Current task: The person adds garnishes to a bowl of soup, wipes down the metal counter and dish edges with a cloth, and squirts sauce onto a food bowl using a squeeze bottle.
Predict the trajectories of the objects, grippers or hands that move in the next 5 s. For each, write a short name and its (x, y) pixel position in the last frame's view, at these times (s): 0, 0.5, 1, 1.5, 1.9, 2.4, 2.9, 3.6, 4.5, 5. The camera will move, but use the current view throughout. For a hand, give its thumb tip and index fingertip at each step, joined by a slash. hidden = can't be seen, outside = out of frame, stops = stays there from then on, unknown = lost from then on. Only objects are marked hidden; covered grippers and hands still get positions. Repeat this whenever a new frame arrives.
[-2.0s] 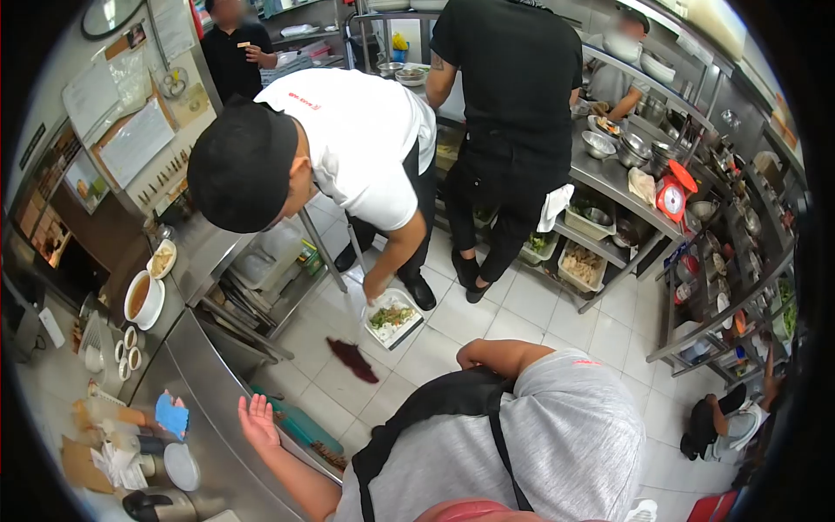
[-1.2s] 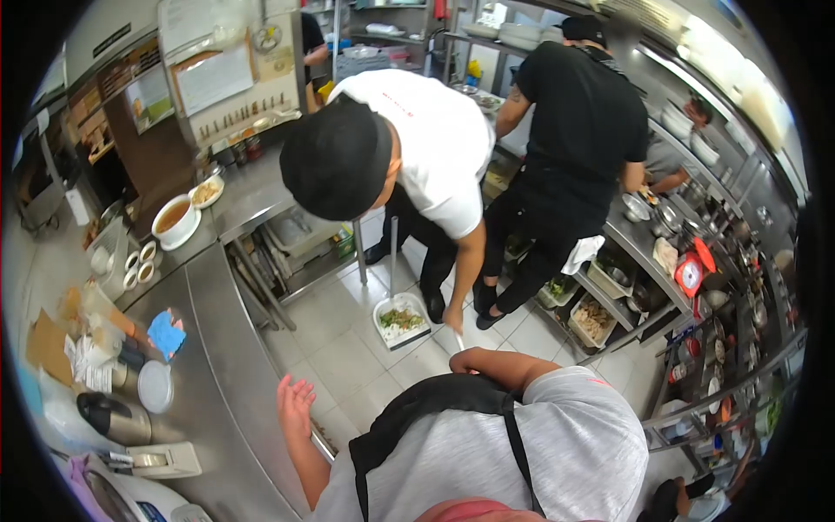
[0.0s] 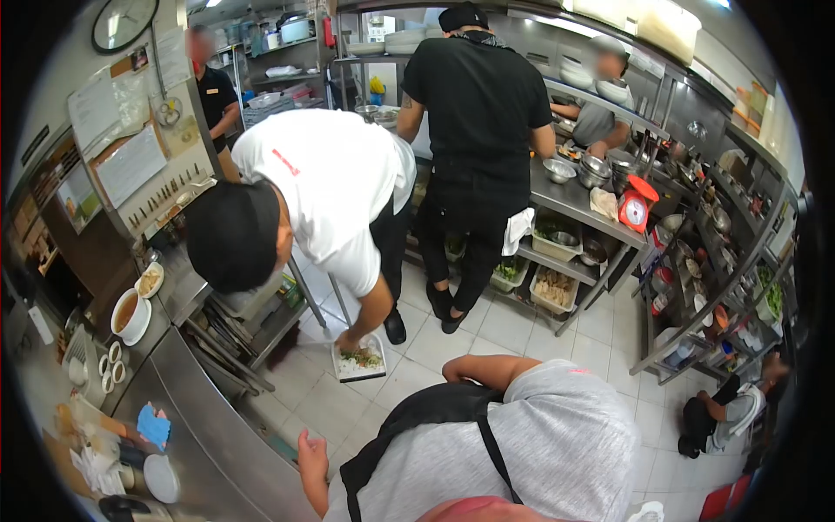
left hand: (322, 442)/(304, 431) (329, 443)/(311, 434) (327, 442)/(311, 433) (327, 442)/(307, 430) (329, 440)/(307, 428) (349, 433)/(322, 413) (335, 432)/(331, 407) (322, 427)/(328, 409) (352, 431)/(344, 412) (373, 429)/(365, 412)
right hand: (457, 390)/(456, 386) (459, 391)/(460, 386) (459, 385)/(460, 380) (460, 384)/(455, 380) (459, 382)/(457, 379) (367, 398)/(353, 388) (333, 442)/(316, 441) (333, 442)/(320, 441) (346, 449)/(330, 446) (359, 452)/(354, 447)

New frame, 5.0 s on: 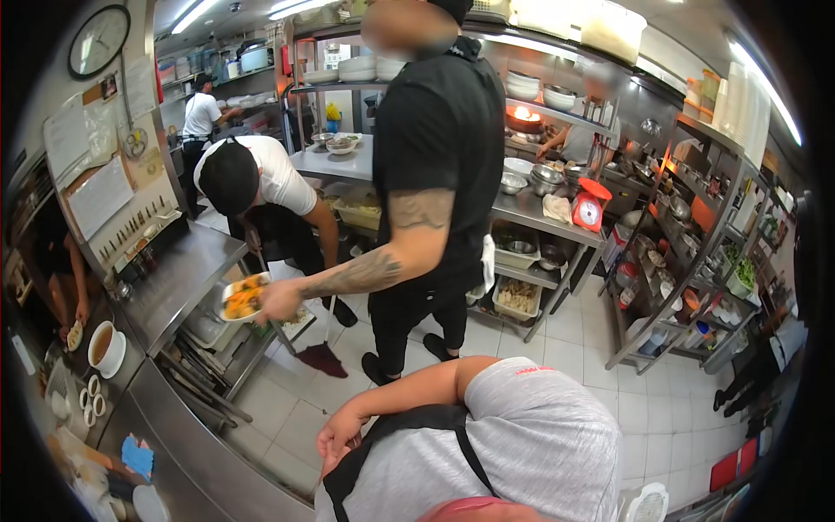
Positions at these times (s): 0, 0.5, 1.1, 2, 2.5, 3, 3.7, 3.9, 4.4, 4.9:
right hand: (334, 462)/(329, 460) (335, 458)/(322, 459) (330, 459)/(326, 459) (311, 458)/(311, 460) (300, 462)/(305, 462) stops

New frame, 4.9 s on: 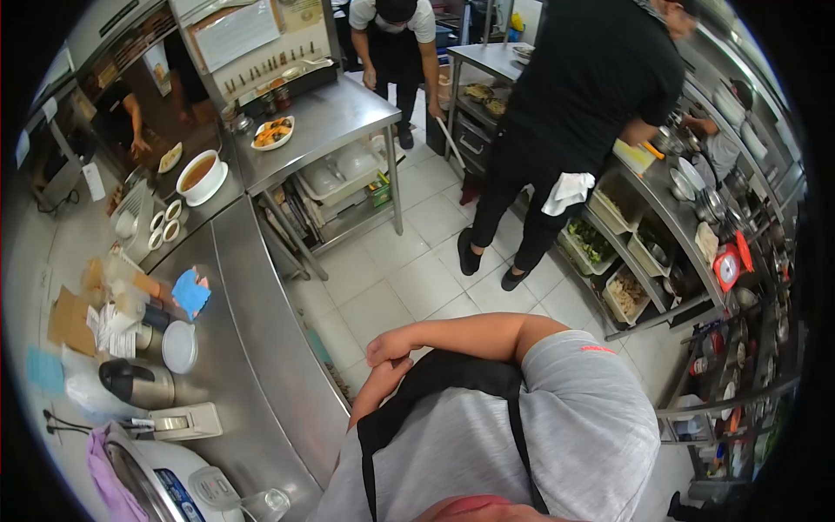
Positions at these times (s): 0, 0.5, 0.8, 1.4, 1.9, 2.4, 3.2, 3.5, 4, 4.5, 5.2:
blue cloth: (190, 292) (190, 292) (190, 292) (190, 292) (190, 292) (183, 284) (282, 114) (315, 100) (309, 111) (308, 121) (319, 122)
square white bowl of tofu, carrots and mushrooms: (273, 133) (273, 133) (273, 133) (273, 133) (273, 133) (273, 133) (273, 133) (273, 133) (287, 136) stops
left hand: (411, 362)/(410, 354) (404, 356)/(402, 349) (392, 356)/(389, 347) (324, 328)/(317, 319) (211, 256)/(200, 252) (191, 275)/(184, 273) (241, 136)/(244, 139) (256, 146)/(260, 151) (265, 142)/(269, 147) (267, 136)/(270, 142) (288, 118)/(288, 125)
right hand: (369, 365)/(373, 365) (362, 365)/(368, 365) (352, 361)/(357, 363) (321, 301)/(325, 304) (311, 235)/(313, 240) (291, 233)/(294, 240) (285, 104)/(281, 102) (317, 89)/(316, 91) (303, 101)/(301, 104) (289, 118)/(286, 120) (301, 118)/(301, 118)

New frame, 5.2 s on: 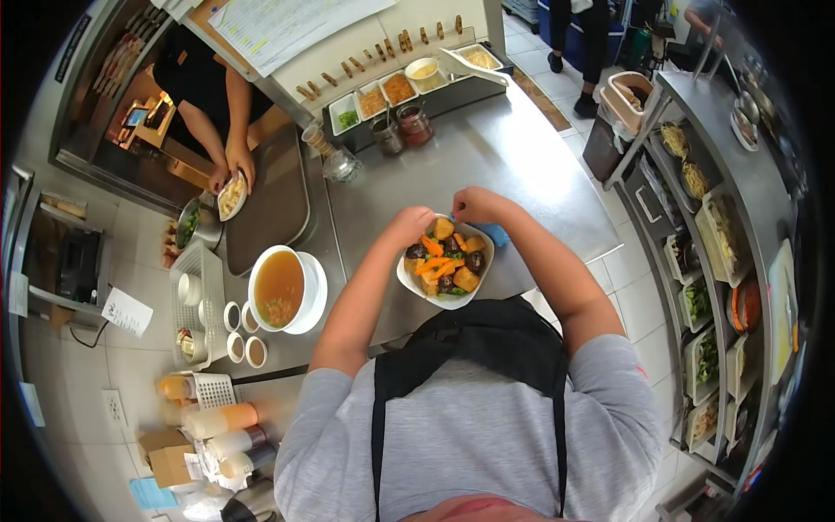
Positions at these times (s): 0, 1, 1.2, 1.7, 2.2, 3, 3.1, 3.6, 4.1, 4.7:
blue cloth: (492, 232) (511, 243) (506, 230) (508, 228) (451, 219) (502, 239) (504, 256) (516, 252) (528, 232) (470, 216)
left hand: (433, 215)/(432, 220) (412, 242)/(416, 247) (415, 250)/(421, 245) (409, 281)/(412, 280) (423, 224)/(427, 227) (407, 244)/(415, 250) (407, 244)/(415, 250) (408, 257)/(413, 255) (412, 277)/(416, 259) (419, 297)/(418, 268)
right hand: (459, 220)/(459, 215) (488, 216)/(486, 210) (485, 209)/(483, 201) (491, 211)/(489, 204) (457, 220)/(454, 216) (491, 220)/(488, 220) (482, 228)/(481, 228) (506, 229)/(500, 224) (529, 212)/(523, 204) (484, 223)/(473, 212)

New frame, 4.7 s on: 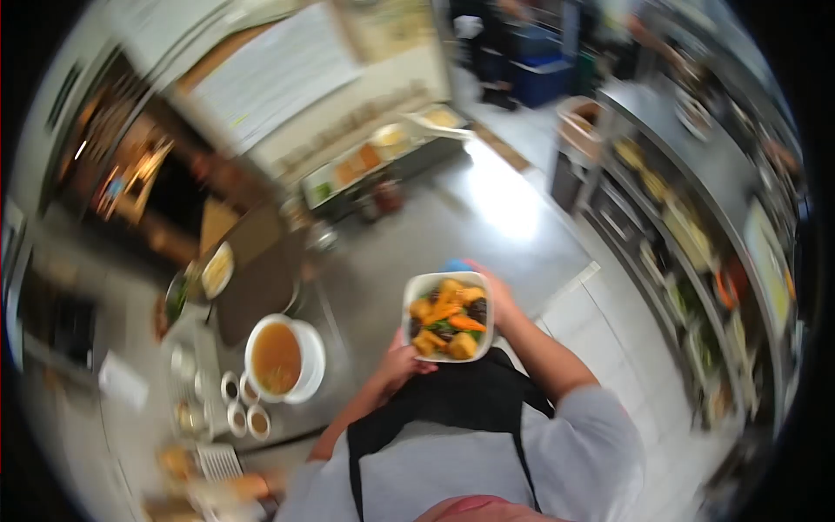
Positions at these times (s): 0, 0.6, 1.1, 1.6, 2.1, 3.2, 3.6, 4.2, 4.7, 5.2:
blue cloth: (457, 268) (472, 321) (357, 340) (412, 262) (431, 270) (423, 269) (428, 282) (425, 281) (424, 292) (423, 293)
square white bowl of tofu, carrots and mushrooms: (447, 317) (414, 301) (397, 324) (348, 409) (306, 457) hidden hidden hidden (270, 468) (270, 468)
left hand: (420, 350)/(415, 323) (396, 337)/(383, 313) (388, 365)/(368, 336) (352, 447)/(328, 422) (327, 482)/(320, 478) (301, 379)/(292, 364) (366, 367)/(367, 359) stops
right hand: (471, 272)/(459, 264) (465, 291)/(445, 299) (403, 310)/(380, 326) (411, 234)/(395, 249) (430, 246)/(418, 252) (427, 281)/(423, 272) (432, 296)/(428, 283) stops

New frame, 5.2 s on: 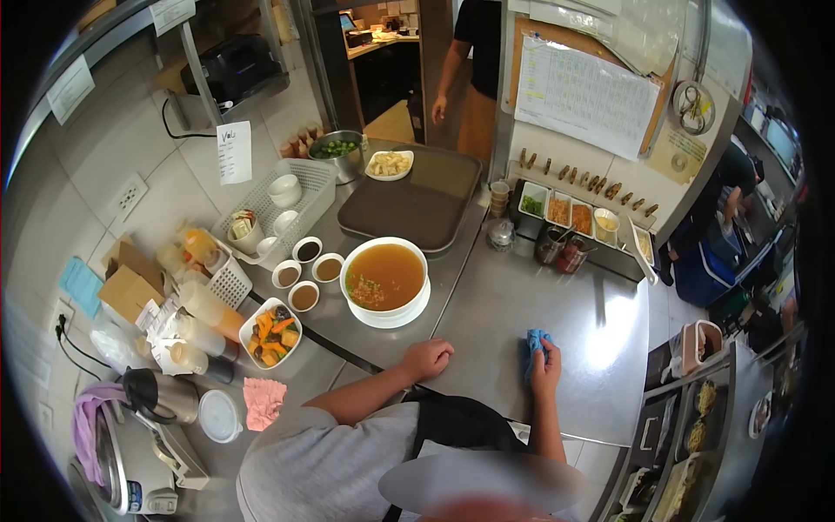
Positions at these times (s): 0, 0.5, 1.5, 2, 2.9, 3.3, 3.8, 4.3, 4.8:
left hand: (447, 355)/(450, 353) (446, 356)/(449, 353) (446, 351)/(448, 348) (439, 328)/(449, 332) (425, 316)/(449, 327) (429, 316)/(453, 326) (432, 319)/(453, 327) (441, 334)/(421, 306) (431, 333)/(418, 301)

